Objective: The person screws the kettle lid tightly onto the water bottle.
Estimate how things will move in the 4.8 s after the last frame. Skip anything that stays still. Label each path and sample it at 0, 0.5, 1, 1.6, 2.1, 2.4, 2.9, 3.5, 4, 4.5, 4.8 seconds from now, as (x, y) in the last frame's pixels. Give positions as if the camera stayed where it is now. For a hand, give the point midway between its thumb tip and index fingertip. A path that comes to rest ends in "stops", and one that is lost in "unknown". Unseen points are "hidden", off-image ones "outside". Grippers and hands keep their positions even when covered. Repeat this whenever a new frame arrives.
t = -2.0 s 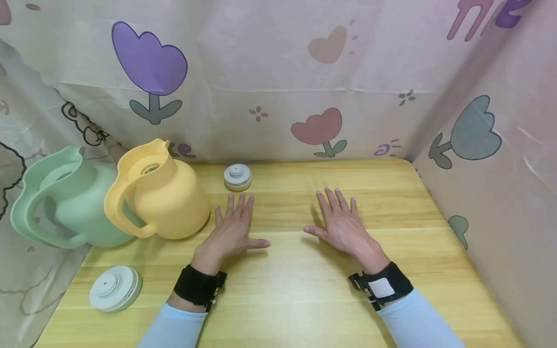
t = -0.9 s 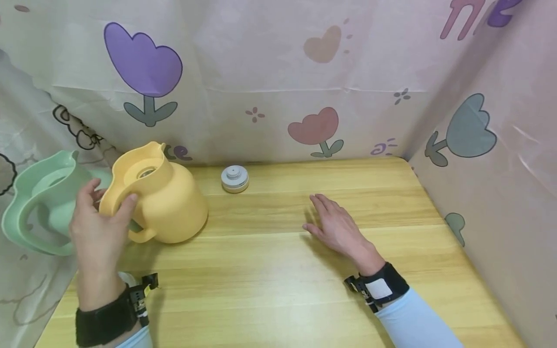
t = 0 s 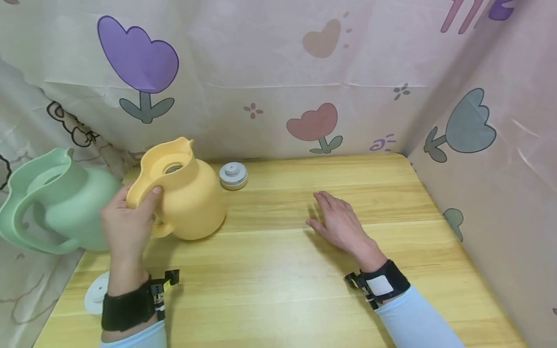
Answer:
yellow kettle: (184, 193) (230, 190) (273, 190) (290, 190) (289, 193) (289, 192) stops
yellow and white kettle lid: (233, 175) (233, 175) (233, 175) (233, 175) (233, 175) (233, 175) (233, 175) (233, 174) (233, 173) (234, 194) (232, 212)
left hand: (153, 186) (206, 179) (255, 176) (275, 170) (272, 169) (271, 168) (243, 159) (232, 174) (233, 174) (236, 198) (232, 214)
right hand: (316, 208) (319, 207) (327, 201) stops

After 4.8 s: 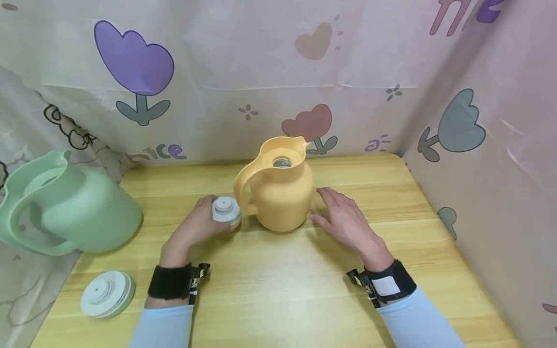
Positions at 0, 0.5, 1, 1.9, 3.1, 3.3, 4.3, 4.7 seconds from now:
yellow and white kettle lid: (226, 212) (239, 243) (283, 222) (303, 211) (281, 141) (276, 146) (270, 149) (271, 149)
left hand: (227, 215) (242, 243) (287, 224) (305, 213) (259, 180) (263, 181) stops
right hand: (319, 203) (317, 203) (315, 206) (318, 205) (287, 134) (279, 143) stops

